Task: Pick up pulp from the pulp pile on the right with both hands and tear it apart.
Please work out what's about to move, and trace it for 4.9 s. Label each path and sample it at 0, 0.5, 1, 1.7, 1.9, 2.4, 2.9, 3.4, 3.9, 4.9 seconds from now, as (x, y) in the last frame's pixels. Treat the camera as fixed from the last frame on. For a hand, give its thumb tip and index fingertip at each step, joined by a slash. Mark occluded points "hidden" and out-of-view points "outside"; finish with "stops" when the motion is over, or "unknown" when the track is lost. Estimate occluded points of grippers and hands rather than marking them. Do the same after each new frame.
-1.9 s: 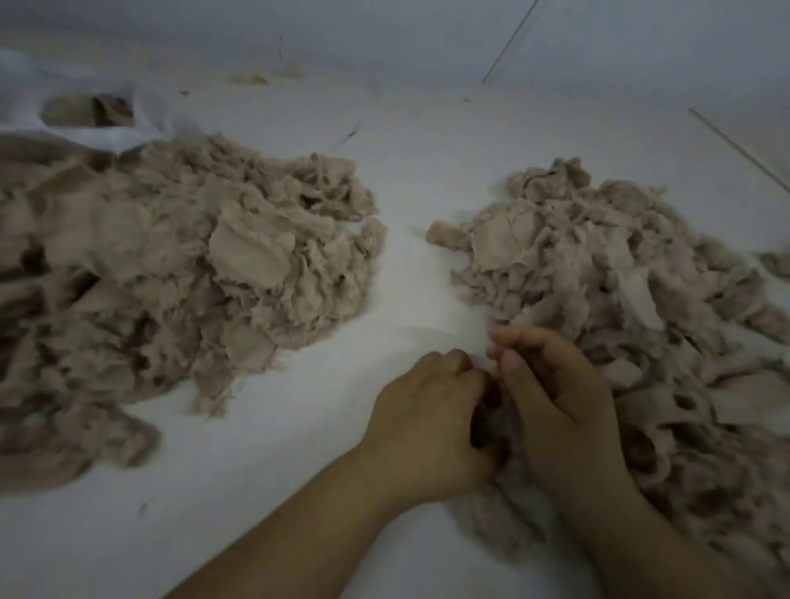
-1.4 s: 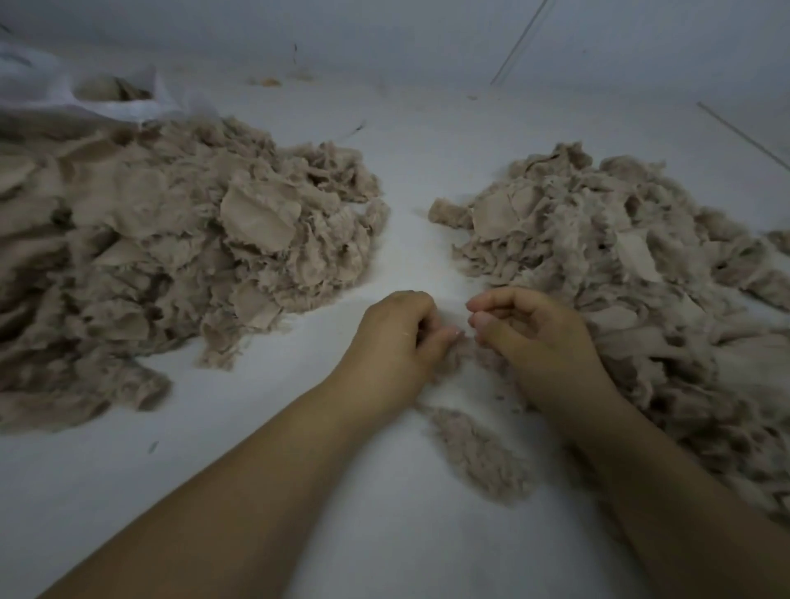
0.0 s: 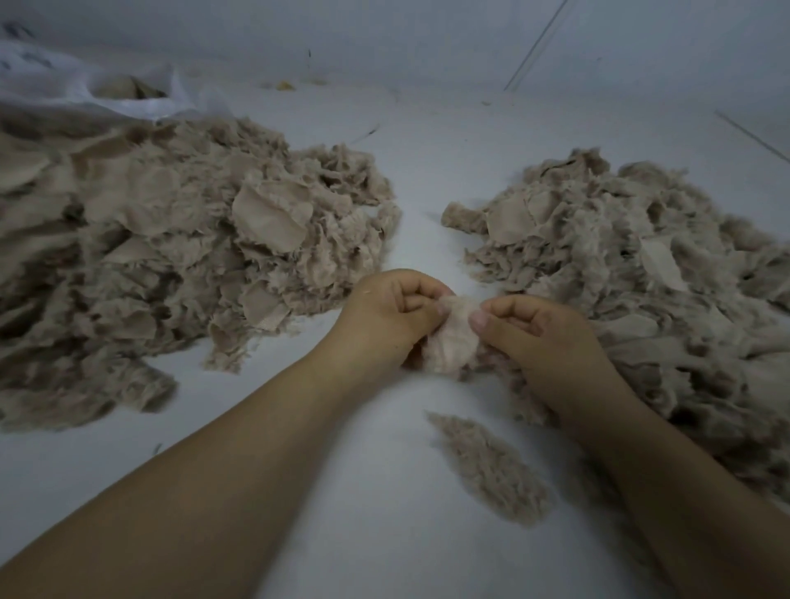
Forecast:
small beige pulp piece: (452, 337) (469, 326) hidden hidden hidden hidden hidden hidden hidden hidden
oblong frayed pulp piece: (492, 468) (492, 468) (492, 468) (463, 320) (455, 316) (462, 320) (469, 321) (466, 337) (469, 327) (466, 327)
left hand: (446, 306)/(454, 303) (477, 356)/(459, 352) (378, 229)/(385, 254) (441, 311)/(429, 313) (426, 312)/(432, 288) (441, 285)/(447, 314) (460, 296)/(458, 332) (470, 337)/(458, 339) (464, 329)/(455, 330) (468, 330)/(458, 322)
right hand: (467, 319)/(469, 319) (482, 303)/(483, 328) (496, 302)/(486, 315) (467, 315)/(472, 334) (482, 302)/(482, 325) (459, 320)/(467, 318) (467, 311)/(469, 319) (485, 293)/(487, 337) (469, 306)/(469, 326) (473, 315)/(466, 319)

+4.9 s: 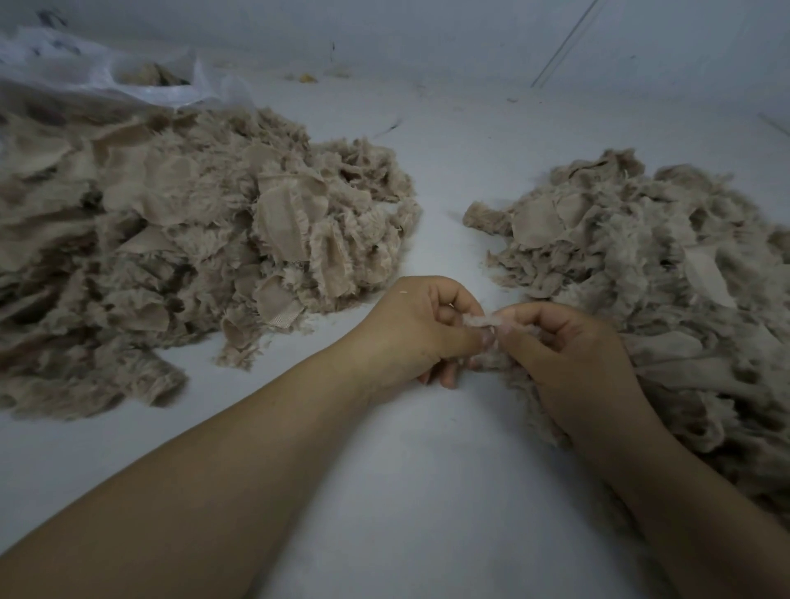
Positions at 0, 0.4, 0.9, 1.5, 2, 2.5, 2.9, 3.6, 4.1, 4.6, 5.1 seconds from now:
oblong frayed pulp piece: (490, 336) (491, 317) (497, 330) (504, 328) hidden hidden hidden hidden hidden hidden hidden
flat beige pulp piece: hidden hidden hidden hidden hidden hidden (517, 309) (491, 318) (463, 312) (481, 326) (488, 337)
left hand: (489, 338)/(480, 329) (497, 318)/(488, 323) (471, 303)/(464, 332) (470, 411)/(472, 403) (445, 269)/(447, 270) (531, 271)/(567, 220) (497, 316)/(506, 341) (449, 302)/(488, 286) (459, 291)/(461, 263) (453, 284)/(452, 277) (465, 304)/(469, 317)
right hand: (495, 322)/(488, 326) (491, 323)/(497, 346) (506, 309)/(507, 353) (509, 306)/(503, 344) (520, 307)/(501, 329) (541, 300)/(538, 279) (522, 309)/(521, 296) (499, 265)/(488, 302) (481, 293)/(482, 312) (484, 293)/(507, 312) (481, 308)/(496, 290)

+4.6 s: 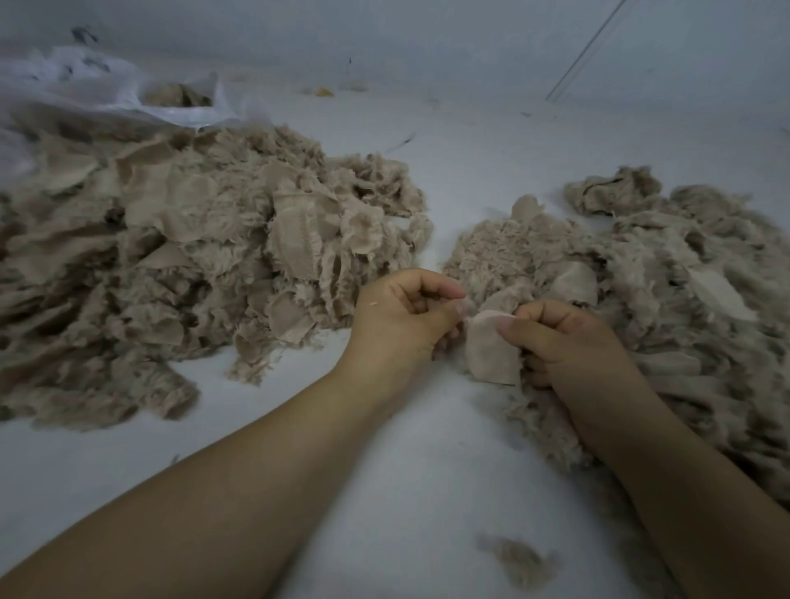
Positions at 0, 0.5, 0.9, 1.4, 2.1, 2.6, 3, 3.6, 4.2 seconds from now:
flat beige pulp piece: (491, 348) (499, 360) (489, 371) (503, 337) (355, 186) hidden hidden hidden hidden
folded beige pulp piece: hidden hidden hidden hidden (483, 294) (489, 302) (483, 299) (481, 323) (510, 306)
left hand: (464, 305)/(463, 299) (475, 326)/(480, 340) (479, 307)/(465, 338) (509, 328)/(474, 359) (423, 239)/(422, 227) (470, 312)/(469, 321) (452, 282)/(462, 289) (474, 304)/(467, 323) (465, 308)/(440, 329)
right hand: (495, 315)/(518, 335) (492, 331)/(508, 312) (480, 358)/(493, 318) (507, 310)/(503, 306) (525, 303)/(513, 304) (484, 314)/(496, 268) (494, 310)/(497, 333) (481, 321)/(469, 331) (523, 291)/(530, 336)

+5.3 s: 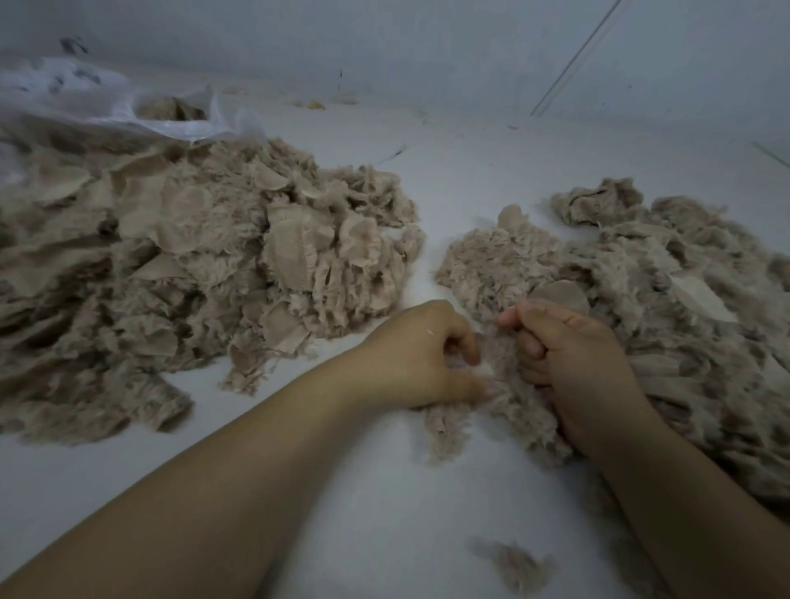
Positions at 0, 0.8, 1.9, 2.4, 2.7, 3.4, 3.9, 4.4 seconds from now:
crumpled pulp strip: (447, 424) (467, 342) (477, 327) (469, 316) (476, 312) (514, 311) (498, 313) hidden
left hand: (492, 392)/(468, 371) (456, 305)/(438, 327) (450, 294)/(459, 311) (454, 311)/(451, 315) (489, 339)/(475, 340) (479, 369)/(476, 353) (496, 333)/(474, 350) (466, 332)/(494, 292)
right hand: (519, 301)/(499, 325) (496, 304)/(497, 351) (484, 316)/(492, 357) (486, 318)/(502, 350) (495, 316)/(507, 342) (508, 303)/(525, 341) (481, 317)/(486, 339) (513, 302)/(486, 305)

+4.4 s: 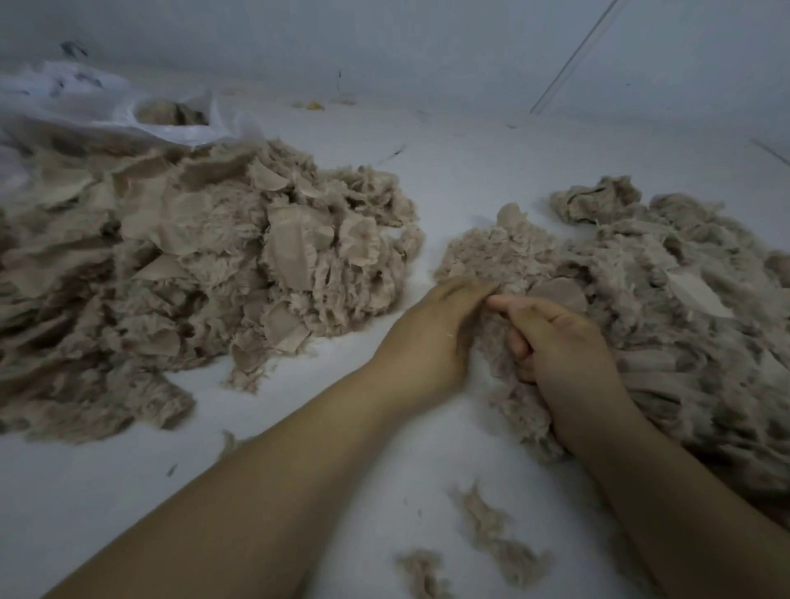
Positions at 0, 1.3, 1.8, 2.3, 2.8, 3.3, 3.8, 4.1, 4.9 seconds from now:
broad beige pulp flake: hidden (459, 321) (462, 325) (460, 338) (487, 319) (487, 325) (294, 197) stops
thin beige pulp piece: hidden hidden hidden hidden hidden hidden hidden (497, 314) (476, 325)
left hand: (465, 330)/(493, 290) (441, 309)/(459, 309) (455, 321)/(454, 307) (442, 287)/(448, 326) (477, 334)/(449, 361) (488, 334)/(454, 375) (504, 359)/(491, 337) (475, 311)/(476, 331) (453, 311)/(460, 301)
right hand: (511, 300)/(484, 303) (492, 307)/(473, 332) (469, 311)/(472, 345) (473, 325)/(478, 352) (484, 306)/(509, 353) (478, 317)/(481, 335) (526, 288)/(502, 322) (501, 306)/(479, 313) (489, 305)/(493, 333)

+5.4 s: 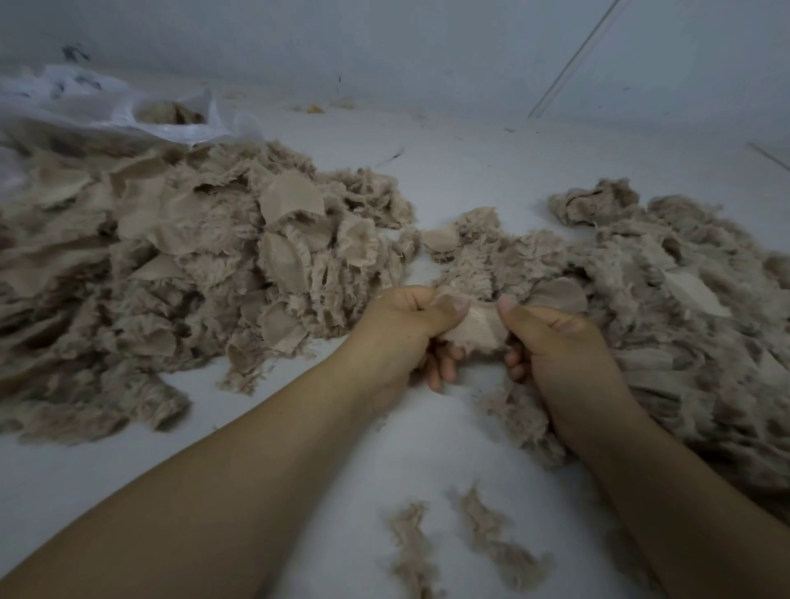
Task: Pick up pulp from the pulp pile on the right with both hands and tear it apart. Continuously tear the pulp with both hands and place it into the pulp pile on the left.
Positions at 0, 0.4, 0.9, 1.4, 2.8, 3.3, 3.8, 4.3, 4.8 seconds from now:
rounded pulp flake: (557, 295) (557, 295) (557, 295) (548, 292) (502, 301) (501, 302) (489, 294) (294, 201) (294, 201)
crumpled pulp clump: hidden hidden hidden hidden (480, 378) (480, 378) (480, 378) (480, 378) (470, 330)
left hand: (470, 307)/(468, 330) (470, 320)/(455, 347) (484, 324)/(513, 304) (531, 294)/(530, 313) (516, 335)/(487, 342) (474, 340)/(473, 316) (478, 327)/(460, 340) (405, 256)/(397, 246) (458, 297)/(457, 313)
right hand: (496, 292)/(492, 334) (485, 315)/(484, 331) (541, 311)/(549, 338) (548, 296)/(544, 290) (520, 288)/(535, 338) (515, 297)/(521, 342) (488, 309)/(483, 323) (493, 308)/(486, 335) (465, 338)/(481, 353)

